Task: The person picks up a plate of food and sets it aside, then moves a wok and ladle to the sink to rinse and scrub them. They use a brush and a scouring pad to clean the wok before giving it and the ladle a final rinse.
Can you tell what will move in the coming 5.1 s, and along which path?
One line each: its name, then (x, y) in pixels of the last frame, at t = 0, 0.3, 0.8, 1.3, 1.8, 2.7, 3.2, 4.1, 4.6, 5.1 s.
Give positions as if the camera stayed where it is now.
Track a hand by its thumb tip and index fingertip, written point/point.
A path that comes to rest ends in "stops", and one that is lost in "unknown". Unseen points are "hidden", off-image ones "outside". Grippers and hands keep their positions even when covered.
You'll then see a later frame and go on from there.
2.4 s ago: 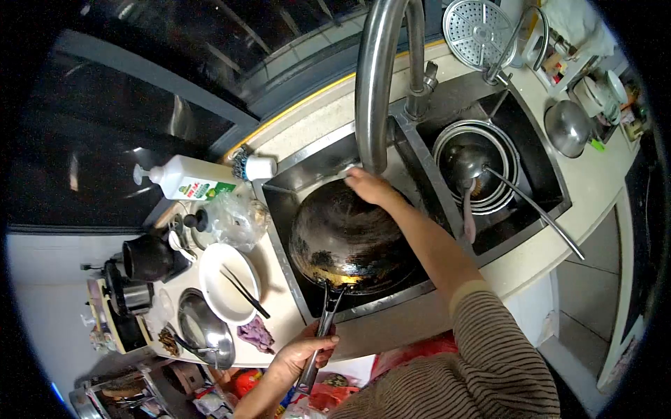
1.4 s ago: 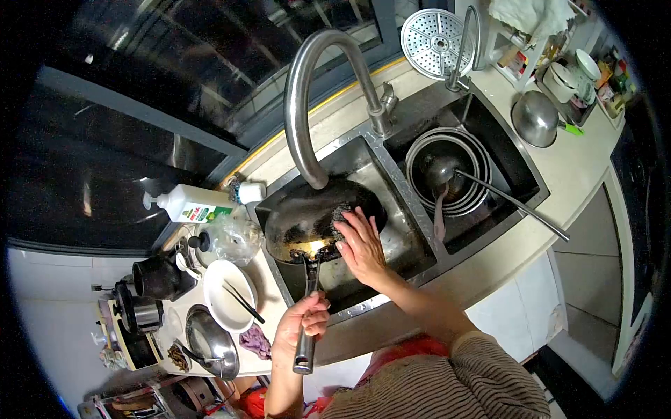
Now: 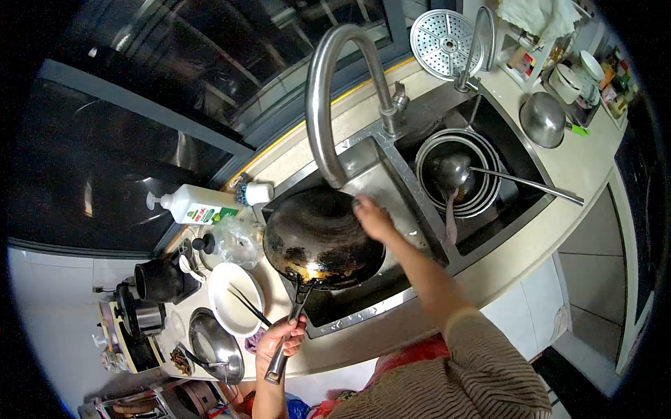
black wok with metal handle: (323, 238) (313, 240) (308, 243) (325, 232) (352, 202) (334, 248) (335, 246) (341, 246) (336, 246) (331, 251)
steel wool scouring pad: (358, 203) (364, 236) (362, 229) (374, 205) (401, 105) (381, 203) (379, 217) (313, 205) (306, 194) hidden
left hand: (291, 320)/(302, 321) (288, 324)/(298, 323) (292, 328)/(299, 326) (325, 321)/(328, 320) (364, 284)/(365, 287) (370, 326)/(367, 327) (373, 343)/(361, 338) (366, 340)/(355, 332) (339, 357)/(334, 347) (320, 358)/(318, 345)
right hand: (355, 212)/(358, 201) (354, 247)/(363, 228) (355, 232)/(360, 217) (378, 198)/(375, 194) (393, 88)/(405, 91) (373, 205)/(383, 197) (372, 217)/(378, 213) (309, 225)/(302, 207) (299, 196)/(303, 190) (321, 187)/(322, 185)

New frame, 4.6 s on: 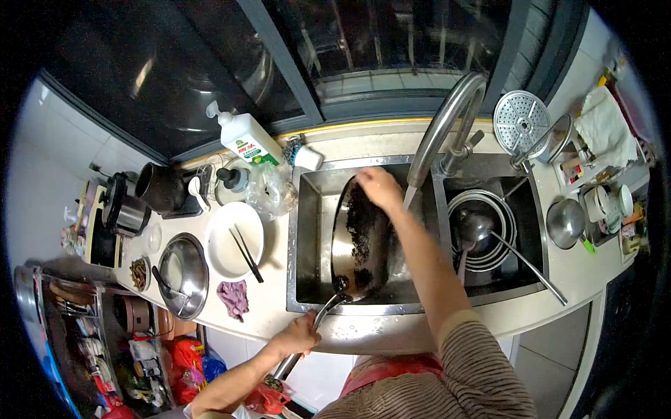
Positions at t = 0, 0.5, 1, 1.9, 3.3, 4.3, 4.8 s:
black wok with metal handle: (363, 237) (352, 239) (352, 239) (354, 224) (386, 233) (364, 263) (369, 271)
steel wool scouring pad: (361, 180) hidden hidden (361, 239) hidden (409, 202) (415, 219)
left hand: (317, 337)/(315, 326) (294, 331)/(297, 318) (297, 332)/(302, 321) (340, 326)/(332, 317) (362, 367)/(353, 354) (357, 378)/(347, 369) (341, 385)/(337, 372)
right hand: (355, 178)/(358, 176) (372, 182)/(371, 181) (383, 191)/(381, 190) (357, 259)/(364, 239) (408, 170)/(404, 165) (410, 204)/(406, 199) (412, 226)/(415, 215)

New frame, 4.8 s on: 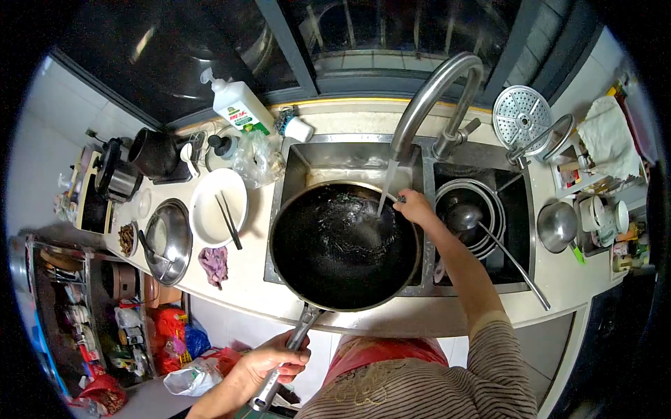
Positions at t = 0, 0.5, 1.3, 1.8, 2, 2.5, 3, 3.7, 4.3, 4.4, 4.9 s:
black wok with metal handle: (346, 246) (368, 252) (339, 238) (319, 221) (315, 222) (311, 224) (309, 225) (322, 233) (338, 228) (338, 229) (338, 235)
steel wool scouring pad: (401, 200) (399, 196) (396, 189) (377, 251) (376, 214) (366, 198) (373, 230) (348, 278) (380, 275) (392, 266) (404, 237)
left hand: (305, 360)/(303, 346) (243, 329)/(266, 324) (279, 345)/(276, 334) (313, 337)/(310, 317) (318, 338)/(313, 321) (317, 338)/(310, 325) (324, 334)/(316, 323) (332, 333)/(330, 320) (332, 340)/(324, 328) (327, 346)/(318, 335) (329, 355)/(318, 343)
right hand: (397, 206)/(401, 196) (428, 206)/(423, 202) (402, 199)/(400, 187) (382, 245)/(390, 237) (377, 221)/(384, 213) (368, 205)/(376, 197) (377, 233)/(388, 220) (366, 283)/(358, 270) (392, 281)/(380, 269) (401, 271)/(388, 262) (391, 241)/(399, 228)

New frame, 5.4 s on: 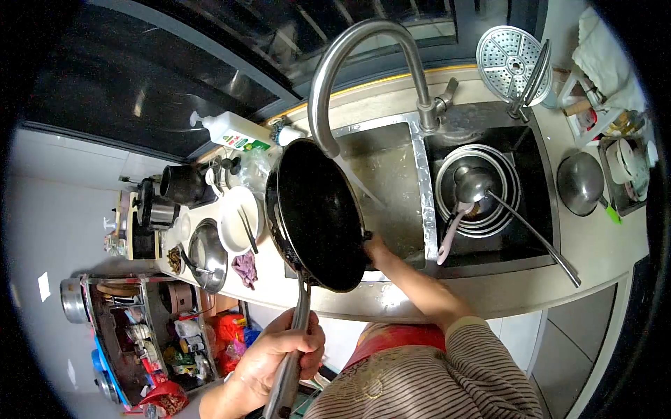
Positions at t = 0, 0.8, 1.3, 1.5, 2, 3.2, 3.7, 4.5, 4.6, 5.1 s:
black wok with metal handle: (317, 216) (318, 237) (324, 236) (325, 239) (329, 242) (303, 243) (275, 237) (314, 251) (316, 248) (340, 235)
steel wool scouring pad: (367, 237) (281, 208) (313, 185) (337, 168) (386, 159) (414, 91) stops
left hand: (314, 344)/(316, 323) (303, 348)/(310, 331) (305, 349)/(313, 331) (305, 354)/(311, 336) (310, 361)/(314, 342) (312, 343)/(310, 324) (280, 347)/(271, 334) (324, 351)/(326, 333) (330, 353)/(331, 332) (332, 356)/(336, 347)
right hand: (360, 241)/(362, 229) (294, 227)/(275, 229) (316, 200)/(306, 192) (334, 184)/(323, 176) (379, 169)/(378, 159) (294, 309)/(291, 323) (268, 311)/(268, 324) (341, 268)/(340, 273) (349, 205)/(346, 206) (368, 184)/(363, 181)

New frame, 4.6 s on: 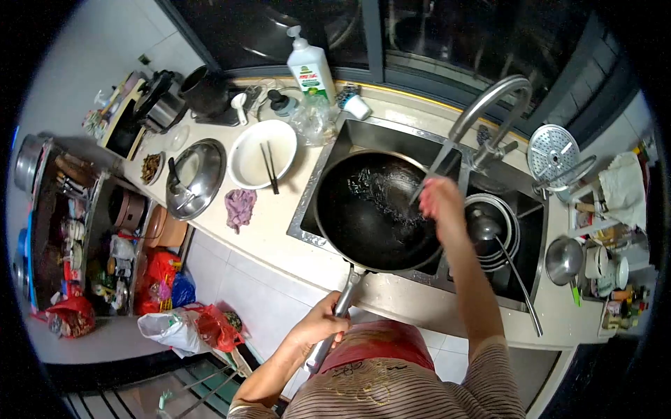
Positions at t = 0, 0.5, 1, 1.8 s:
black wok with metal handle: (380, 211) (395, 210) (407, 237) (393, 205)
left hand: (350, 325)/(351, 304) (344, 331)/(349, 322) (326, 322)/(335, 332) (341, 324)/(343, 314)
right hand: (428, 187)/(423, 187) (423, 181)/(419, 177) (445, 222)/(444, 226) (506, 149)/(510, 148)

